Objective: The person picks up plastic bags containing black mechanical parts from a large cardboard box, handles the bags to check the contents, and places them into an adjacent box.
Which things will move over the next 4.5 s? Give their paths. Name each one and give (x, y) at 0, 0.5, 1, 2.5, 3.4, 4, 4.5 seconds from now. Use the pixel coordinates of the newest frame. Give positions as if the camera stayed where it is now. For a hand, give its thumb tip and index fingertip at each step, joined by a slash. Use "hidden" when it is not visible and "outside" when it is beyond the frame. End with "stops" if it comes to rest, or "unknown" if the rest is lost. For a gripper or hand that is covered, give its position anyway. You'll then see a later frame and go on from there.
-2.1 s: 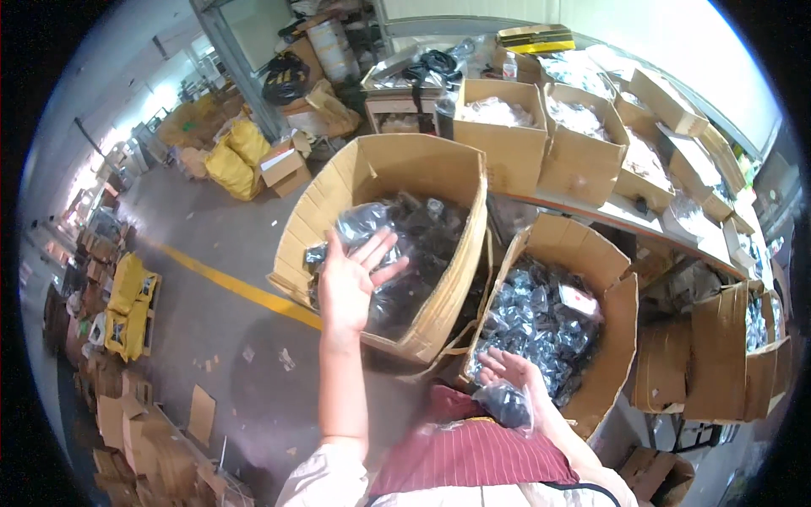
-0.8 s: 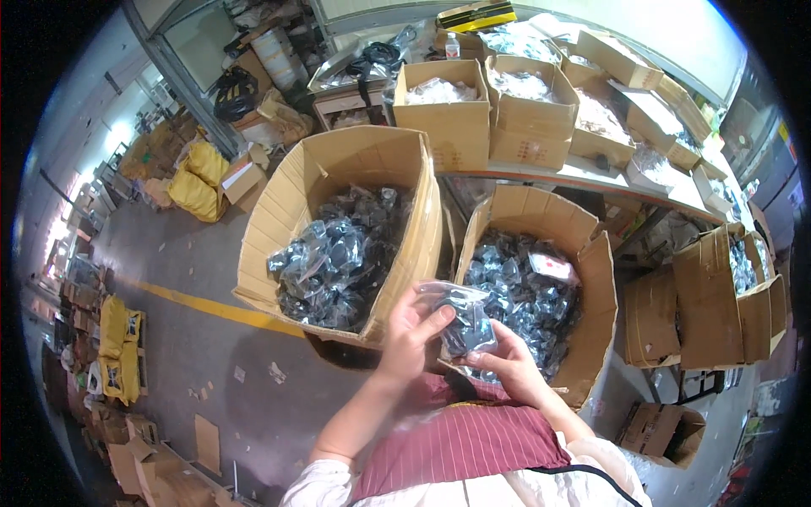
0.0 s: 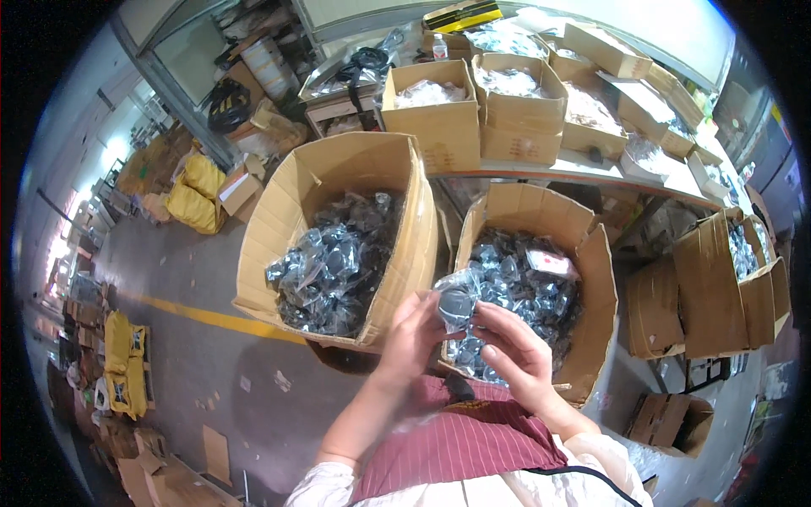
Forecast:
clear bag of black parts: (456, 304) (442, 281) (298, 267) hidden hidden hidden hidden
clear bag of black parts: hidden hidden hidden hidden hidden (500, 271) (473, 255)
clear bag of black parts: hidden hidden hidden hidden hidden (501, 321) (479, 306)
left hand: (428, 296)/(445, 292) (396, 279)/(423, 271) (321, 283)/(290, 255) (428, 261)/(397, 214) (429, 260)/(400, 209) (467, 281)/(455, 243) (455, 278)/(457, 252)
right hand: (486, 353)/(482, 312) (500, 310)/(504, 283) (537, 357)/(557, 337) (524, 375)/(528, 368) (506, 342)/(501, 326) (516, 268)/(508, 258) (492, 251)/(488, 245)

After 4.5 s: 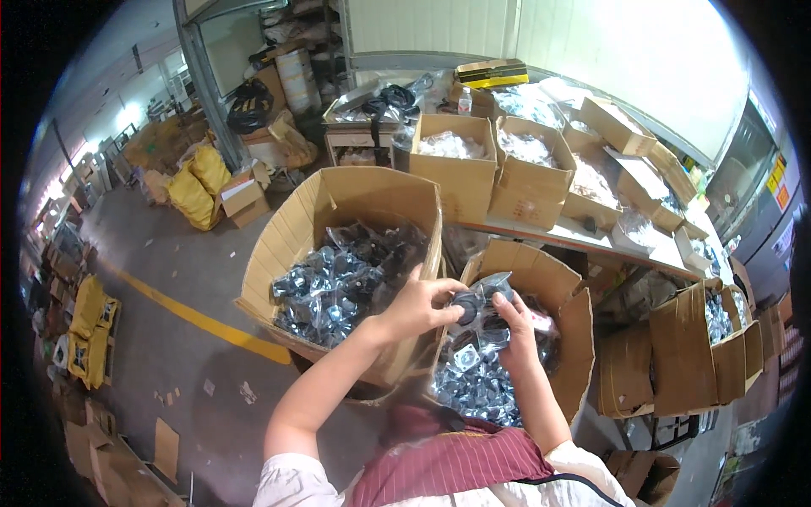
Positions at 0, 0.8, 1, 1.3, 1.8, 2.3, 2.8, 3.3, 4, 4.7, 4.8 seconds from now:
clear bag of black parts: (479, 299) (466, 289) (466, 291) (452, 260) hidden hidden hidden hidden hidden hidden hidden
clear bag of black parts: (478, 345) (487, 355) (489, 359) (490, 357) (496, 334) (485, 302) (483, 299) (388, 211) hidden hidden hidden
left hand: (462, 317)/(464, 294) (436, 288)/(456, 284) (434, 285)/(455, 283) (404, 252)/(422, 250) (455, 277)/(464, 270) (469, 322)/(475, 290) (467, 313)/(475, 284) (392, 229)/(422, 232) (453, 271)/(451, 253) (455, 283)/(460, 276) (459, 285)/(465, 278)
right hand: (497, 297)/(493, 292) (500, 314)/(488, 295) (496, 318)/(479, 300) (495, 315)/(484, 302) (519, 302)/(512, 291) (525, 294)/(507, 283) (507, 312)/(507, 289) (508, 367)/(524, 362) (517, 373)/(534, 355) (511, 374)/(521, 363) (514, 367)/(520, 358)

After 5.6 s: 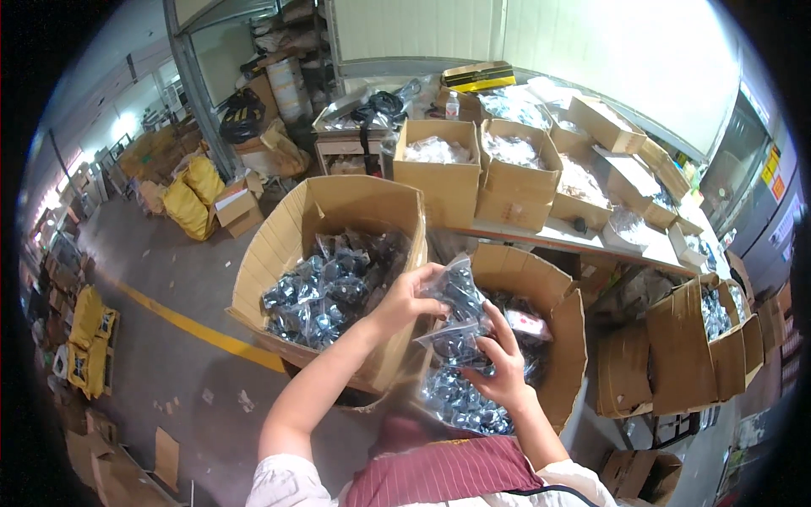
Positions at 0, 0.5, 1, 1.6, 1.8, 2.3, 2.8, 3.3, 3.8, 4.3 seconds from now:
clear bag of black parts: (455, 290) (456, 288) (447, 276) (429, 251) (429, 249) (364, 227) (353, 253) (353, 253) (353, 253) hidden
clear bag of black parts: (459, 345) (467, 337) (513, 314) (506, 319) (506, 319) (507, 308) (469, 314) (472, 303) (469, 308) (377, 220)
left hand: (447, 306)/(458, 277) (448, 296)/(454, 267) (442, 291)/(439, 266) (411, 249)/(429, 253) (414, 254)/(423, 247) (345, 234)/(380, 229) (450, 307)/(462, 287) (444, 294)/(450, 282) (445, 304)/(445, 289) (371, 247)/(402, 242)
right hand: (462, 367)/(476, 343) (476, 359)/(487, 331) (507, 343)/(517, 316) (522, 329)/(510, 321) (523, 329)/(510, 320) (500, 344)/(516, 313) (478, 351)/(494, 313) (490, 338)/(506, 312) (489, 339)/(502, 318) (512, 338)/(530, 332)

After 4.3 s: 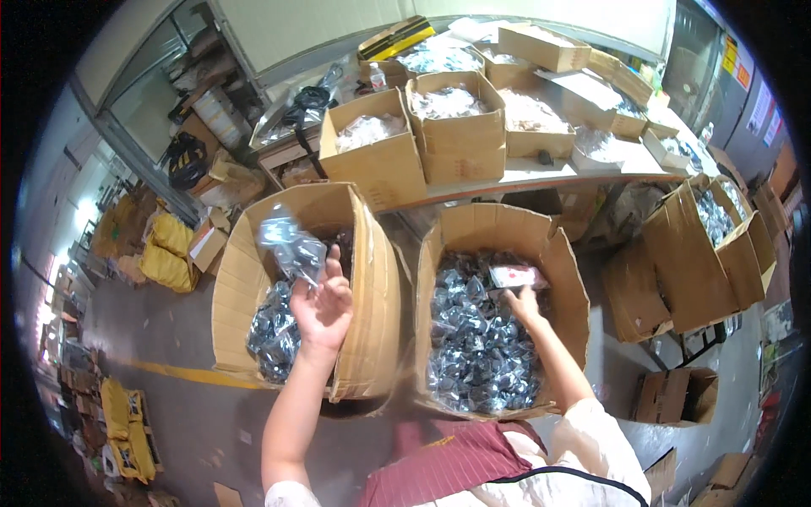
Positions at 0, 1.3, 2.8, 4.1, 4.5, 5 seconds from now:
clear bag of black parts: hidden (458, 276) (419, 289) (345, 272) hidden hidden
clear bag of black parts: hidden (449, 311) (435, 329) (444, 332) (431, 335) (425, 336)
left hand: (297, 275)/(326, 257) (405, 319)/(406, 288) (397, 323)/(408, 290) (348, 306)/(374, 283) (394, 337)/(409, 292) (398, 334)/(407, 308)
right hand: (494, 297)/(511, 284) (467, 324)/(468, 269) (424, 338)/(429, 292) (445, 359)/(448, 293) (452, 374)/(445, 278) (455, 359)/(425, 292)

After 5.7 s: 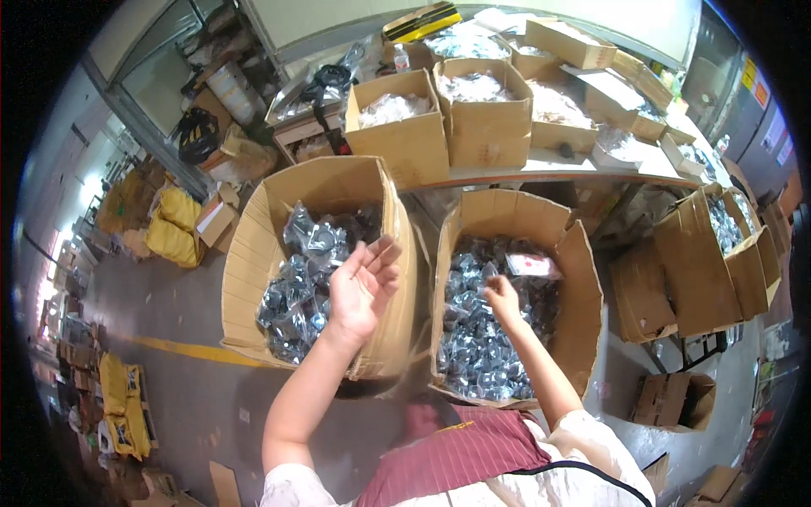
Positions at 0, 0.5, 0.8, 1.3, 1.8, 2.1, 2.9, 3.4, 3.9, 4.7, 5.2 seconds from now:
clear bag of black parts: hidden hidden hidden (465, 311) (483, 283) (466, 294) (426, 259) (389, 235) hidden hidden hidden
clear bag of black parts: hidden hidden hidden hidden (506, 324) (497, 346) (511, 336) (514, 337) (485, 310) (460, 276) (459, 275)
left hand: (359, 245)/(388, 240) (399, 259)/(404, 247) (411, 268)/(418, 264) (430, 278)/(428, 262) (451, 299)/(445, 273) (459, 316)/(454, 269) (419, 272)/(412, 238) (367, 249)/(372, 226) (451, 296)/(460, 285) (434, 286)/(435, 274) (448, 305)/(446, 271)
right hand: (486, 293)/(491, 279) (471, 323)/(467, 294) (475, 331)/(471, 301) (474, 329)/(480, 305) (528, 310)/(479, 279) (527, 330)/(473, 293) (524, 307)/(487, 293) (518, 299)/(495, 301) (508, 311)/(483, 251) (487, 264)/(476, 242) (490, 275)/(494, 254)

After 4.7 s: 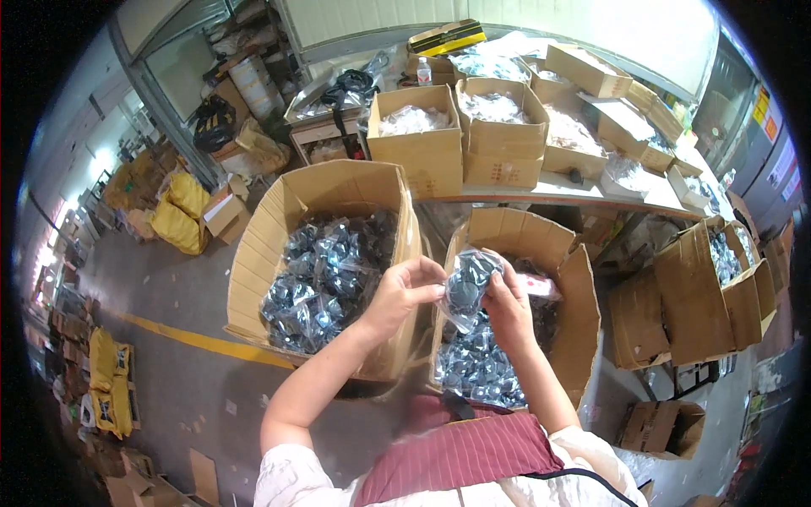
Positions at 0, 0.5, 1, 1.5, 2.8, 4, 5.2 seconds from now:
clear bag of black parts: hidden hidden hidden hidden (486, 300) (323, 271) hidden
left hand: (443, 292)/(445, 280) (456, 311)/(455, 279) (446, 315)/(457, 288) (461, 315)/(470, 300) (388, 307)/(386, 293) (318, 298)/(347, 284) (391, 309)/(394, 296)
right hand: (495, 276)/(485, 254) (497, 285)/(502, 266) (503, 288)/(501, 277) (502, 296)/(499, 277) (484, 325)/(499, 282) (474, 284)/(472, 273) (524, 326)/(497, 284)

